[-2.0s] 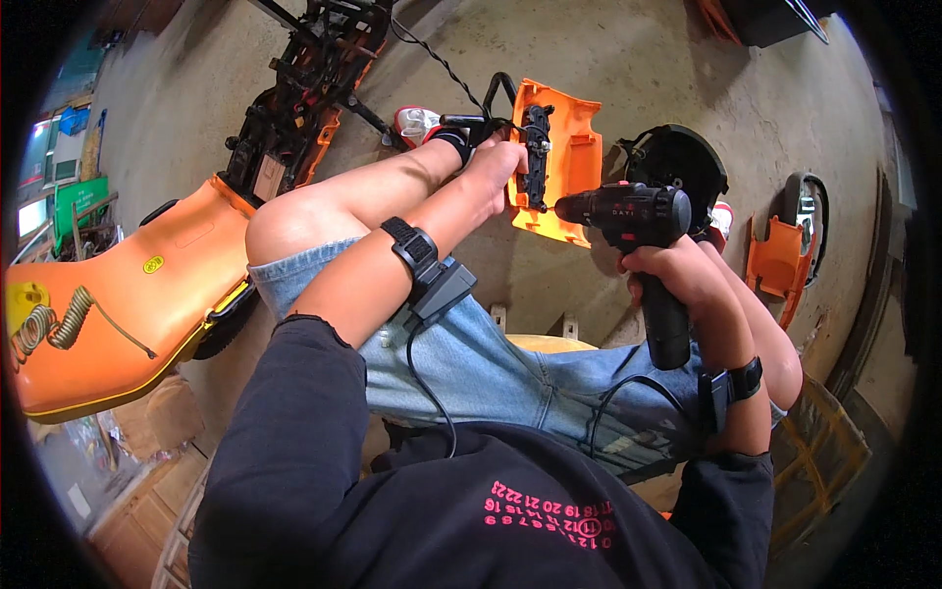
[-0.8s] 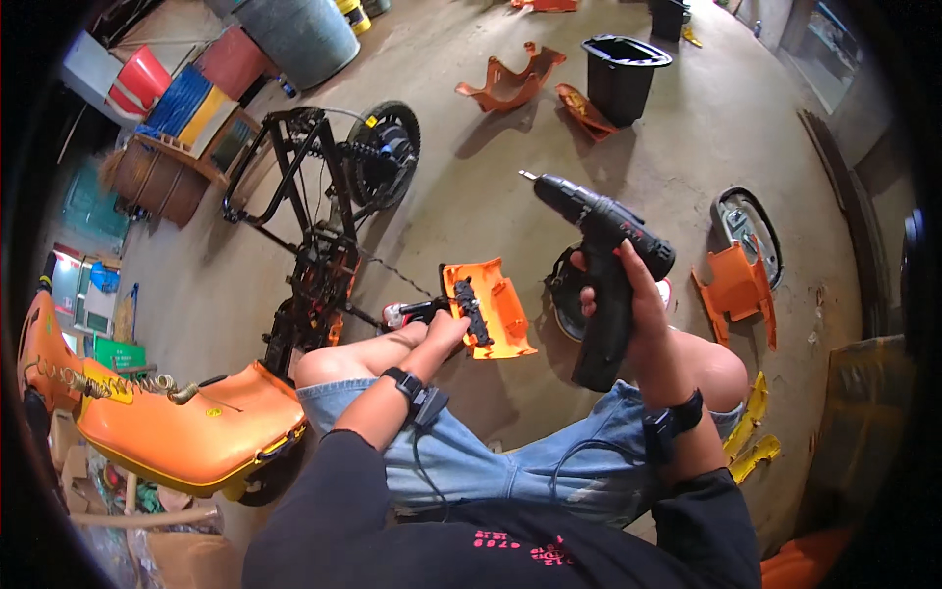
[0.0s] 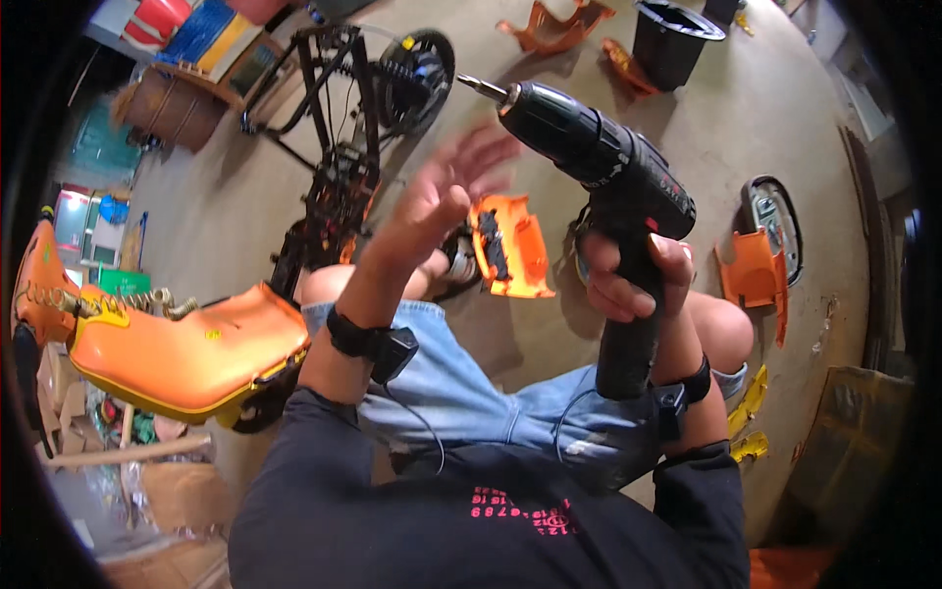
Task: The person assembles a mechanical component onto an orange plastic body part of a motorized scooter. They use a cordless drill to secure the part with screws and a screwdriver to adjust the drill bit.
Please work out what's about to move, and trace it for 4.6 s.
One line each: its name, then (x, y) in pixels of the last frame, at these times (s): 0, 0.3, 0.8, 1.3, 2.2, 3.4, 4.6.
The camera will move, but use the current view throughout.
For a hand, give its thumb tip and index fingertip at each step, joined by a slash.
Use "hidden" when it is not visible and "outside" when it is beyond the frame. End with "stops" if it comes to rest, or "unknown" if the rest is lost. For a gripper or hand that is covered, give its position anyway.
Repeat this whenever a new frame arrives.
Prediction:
black cordless drill: (618, 177) (553, 237) (540, 302) (522, 302) (434, 236) (478, 292) (505, 295)
metal driver bit: (477, 85) (411, 139) (409, 176) (408, 211) (391, 142) hidden hidden
left hand: (479, 200)/(497, 133) (510, 213)/(520, 145) (475, 283)/(466, 266) (443, 243)/(440, 241) (423, 210)/(423, 187) (506, 316)/(508, 297) (530, 306)/(525, 283)
right hand: (664, 231)/(593, 240) (601, 260)/(533, 260) (534, 308)/(501, 322) (515, 304)/(497, 323) (449, 255)/(450, 272) (500, 320)/(508, 319) (541, 298)/(552, 284)

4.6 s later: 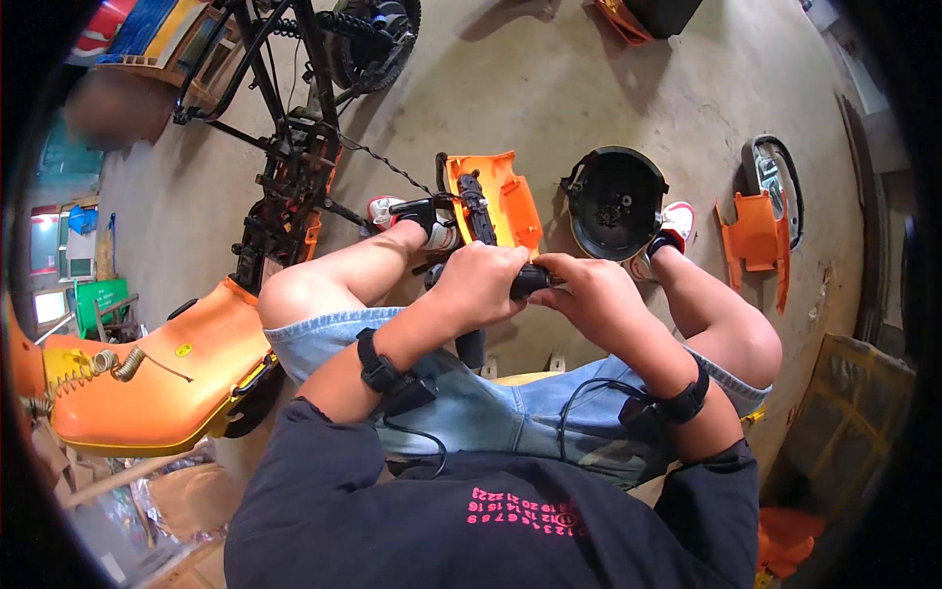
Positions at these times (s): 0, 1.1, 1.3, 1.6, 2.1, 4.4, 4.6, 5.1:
black cordless drill: (493, 287) (485, 281) (464, 276) (465, 290) (462, 287) (463, 287) (469, 282) (527, 211)
metal driver bit: hidden hidden (548, 302) hidden hidden (675, 314) (675, 314) hidden
left hand: (523, 296)/(516, 269) (511, 297)/(517, 266) (509, 292)/(509, 274) (521, 307)/(517, 299) (511, 303)/(514, 288) (472, 278)/(470, 257) (478, 276)/(475, 257) (543, 191)/(540, 155)
right hand: (537, 293)/(549, 272) (542, 301)/(566, 312) (538, 314)/(560, 294) (534, 345)/(549, 339) (523, 310)/(548, 295) (647, 281)/(652, 275) (657, 281)/(662, 280) (813, 181)/(796, 168)

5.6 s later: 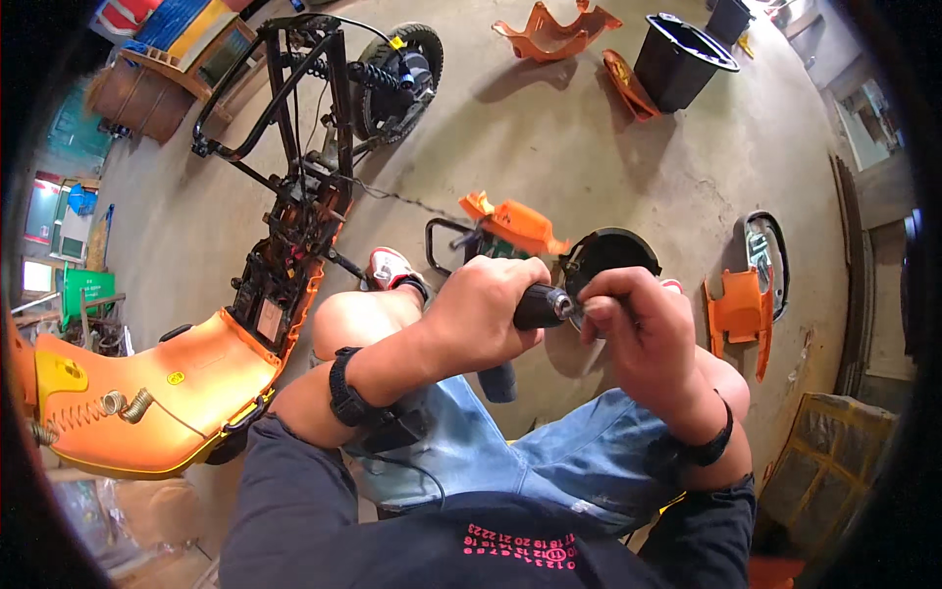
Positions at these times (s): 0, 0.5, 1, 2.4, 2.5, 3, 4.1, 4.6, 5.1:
metal screwdriver bit: (575, 311) (577, 301) (578, 292) (366, 249) (379, 271) (505, 230) (515, 222) stops
left hand: (537, 329)/(543, 285) (540, 326)/(542, 280) (546, 317)/(544, 277) (507, 329)/(487, 280) (515, 341)/(504, 298) (556, 303)/(540, 267) (561, 289)/(546, 266) (567, 295)/(547, 274) (573, 294)/(557, 273)
right hand: (586, 298)/(594, 294) (566, 299)/(581, 283) (575, 288)/(594, 284) (548, 345)/(491, 352) (549, 352)/(488, 357) (508, 354)/(501, 366) (509, 356)/(501, 370) stops

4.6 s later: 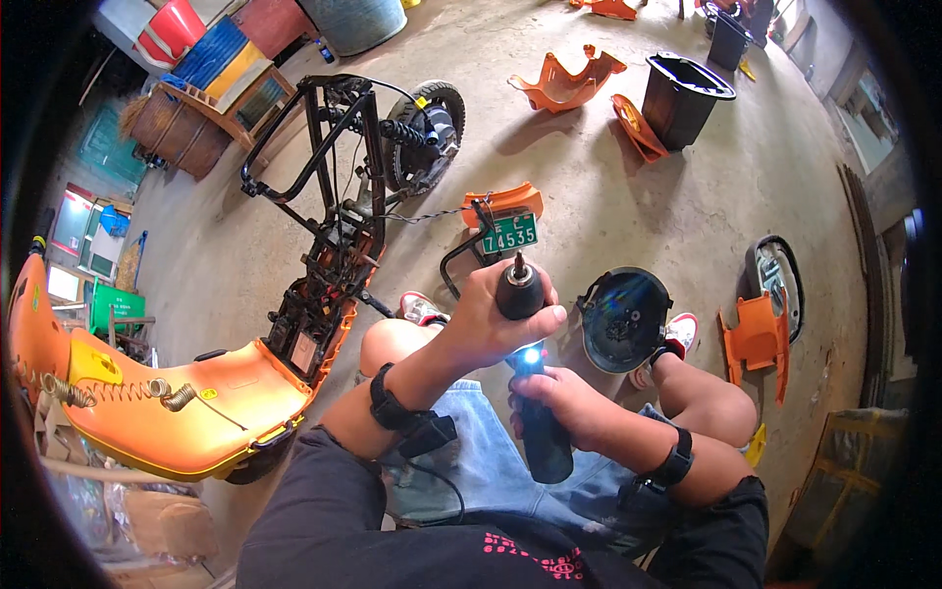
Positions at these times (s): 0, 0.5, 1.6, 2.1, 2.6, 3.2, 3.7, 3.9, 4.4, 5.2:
black cordless drill: (525, 342) (529, 342) (564, 311) (573, 291) (765, 220) (760, 227) (750, 231) (744, 227) (706, 208) (615, 226)
orange scooter panel with black component: (502, 206) (502, 206) (502, 206) (502, 206) (502, 206) (501, 202) (527, 221) (521, 209) (490, 209) (509, 230)
metal screwdriver bit: (520, 262) (523, 264) (476, 245) (404, 222) (579, 165) (693, 140) (684, 140) (681, 132) (646, 123) hidden
left hand: (561, 319)/(546, 303) (566, 318)/(553, 302) (517, 253)/(525, 247) (415, 216)/(482, 209) (547, 135)/(559, 145) (511, 204)/(494, 189) (515, 214)/(500, 209) (486, 216)/(478, 213) (468, 234)/(476, 228) (469, 270)/(480, 243)
right hand: (515, 380)/(513, 394) (519, 383)/(517, 396) (549, 350)/(546, 350) (586, 346)/(544, 319) (756, 292)/(740, 227) (759, 269)/(735, 244) (732, 275)/(720, 250) (722, 270)/(709, 239) (682, 245)/(668, 221) (596, 221)/(583, 224)

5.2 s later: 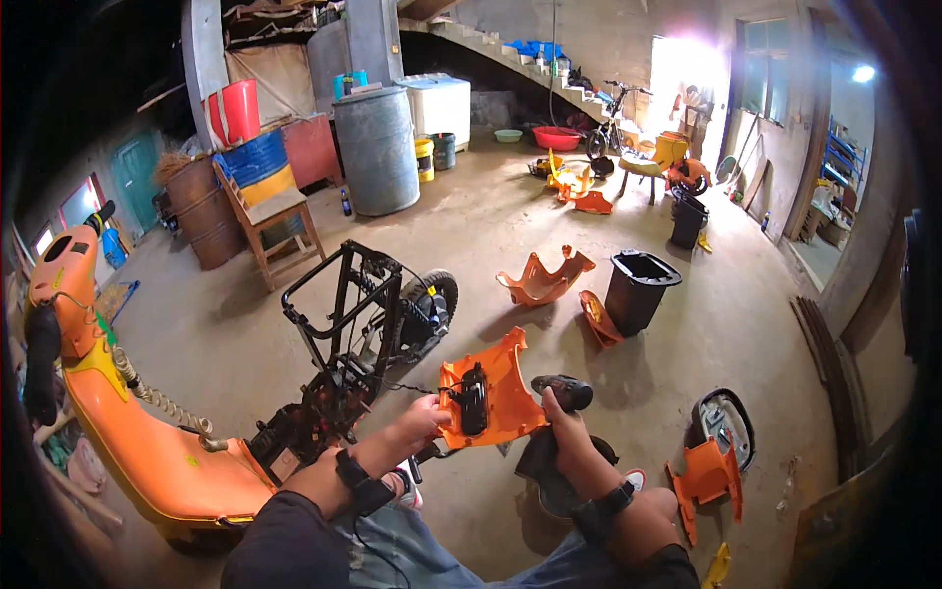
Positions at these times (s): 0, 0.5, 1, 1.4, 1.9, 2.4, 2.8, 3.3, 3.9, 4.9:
black cordless drill: (564, 395) (547, 395) (539, 411) (528, 411) (551, 403) (582, 388) (544, 408) (531, 425) stops
orange scooter panel with black component: (489, 395) (488, 406) (487, 429) (479, 429) (488, 426) (488, 439) (486, 447) (478, 463) (476, 466) (466, 473)
metal screwdriver bit: hidden hidden hidden hidden hidden (524, 356) (488, 390) (479, 418) (478, 422) (475, 434)
left hand: (454, 422)/(464, 405) (450, 429)/(454, 404) (458, 429)/(463, 426) (459, 418)/(475, 427) (465, 422)/(480, 426) (471, 428)/(480, 432) (473, 441)/(476, 440) (469, 449)/(470, 451) (469, 454)/(467, 455) (464, 458)/(455, 460)
right hand: (550, 391)/(541, 395) (530, 401)/(521, 404) (520, 429)/(518, 422) (507, 436)/(509, 413) (530, 416)/(536, 420) (572, 412)/(569, 394) (538, 436)/(532, 419) (527, 450)/(522, 434) stops

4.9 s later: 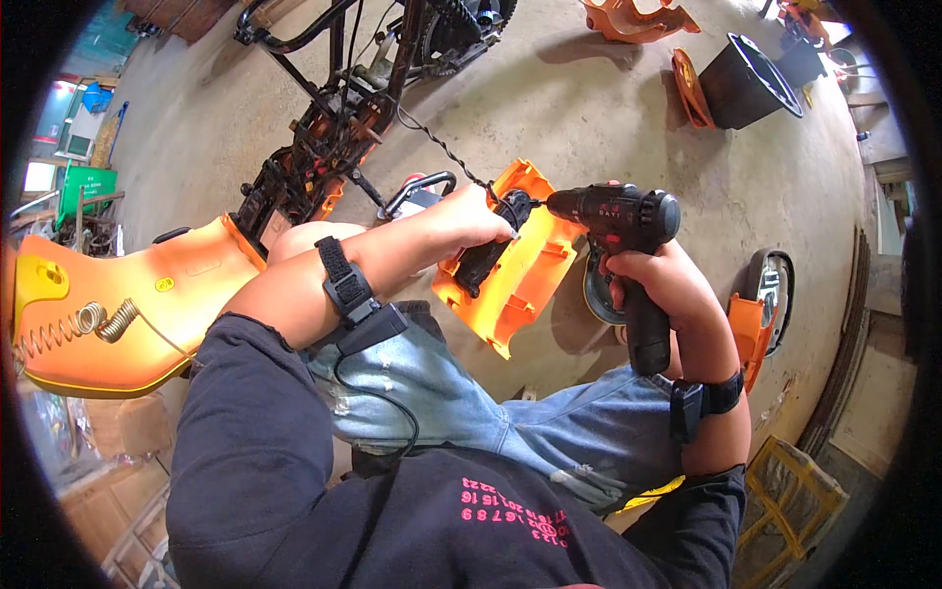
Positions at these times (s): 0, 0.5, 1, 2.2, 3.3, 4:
black cordless drill: (624, 221) (618, 222) (622, 220) (630, 228) (598, 307) (588, 308)
orange scooter panel with black component: (509, 258) (507, 258) (507, 259) (514, 249) (527, 243) (522, 245)
metal screwdriver bit: (537, 203) (534, 205) (536, 205) (549, 200) (496, 287) (491, 288)
left hand: (511, 235)/(495, 230) (511, 234)/(493, 230) (510, 237)/(497, 229) (518, 227)/(499, 220) (519, 222)/(509, 217) (521, 226)/(508, 221)
right hand: (613, 264)/(601, 229) (608, 265)/(598, 234) (613, 264)/(601, 232) (620, 274)/(611, 233) (603, 364)/(585, 313) (591, 364)/(577, 328)

